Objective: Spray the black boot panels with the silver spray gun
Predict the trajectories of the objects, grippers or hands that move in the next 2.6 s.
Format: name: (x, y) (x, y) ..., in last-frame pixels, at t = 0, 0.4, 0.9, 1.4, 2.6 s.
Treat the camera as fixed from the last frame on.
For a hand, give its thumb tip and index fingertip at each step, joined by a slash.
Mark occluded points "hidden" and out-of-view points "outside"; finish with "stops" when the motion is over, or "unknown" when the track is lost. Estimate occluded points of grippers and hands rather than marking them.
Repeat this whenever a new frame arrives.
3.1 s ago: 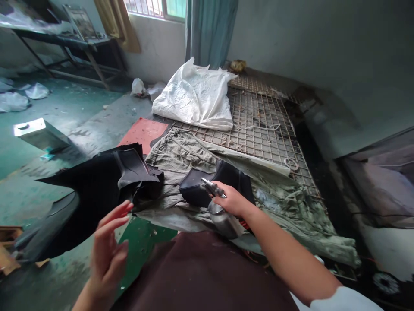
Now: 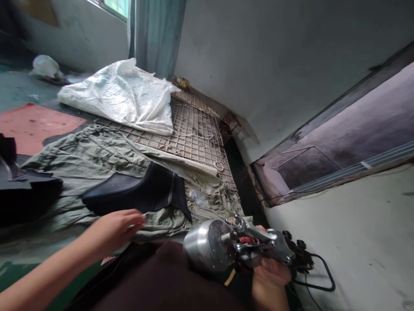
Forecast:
silver spray gun: (238, 244) (224, 225) (171, 206) (158, 193) (119, 211)
left hand: (146, 225)/(144, 222) (207, 207)/(213, 198) (148, 196)/(148, 202) (57, 223)/(69, 239) (67, 253)/(74, 267)
right hand: (265, 255)/(258, 224) (233, 241)/(230, 219) (171, 203)/(175, 188) (152, 179)/(160, 174) (114, 212)/(112, 201)

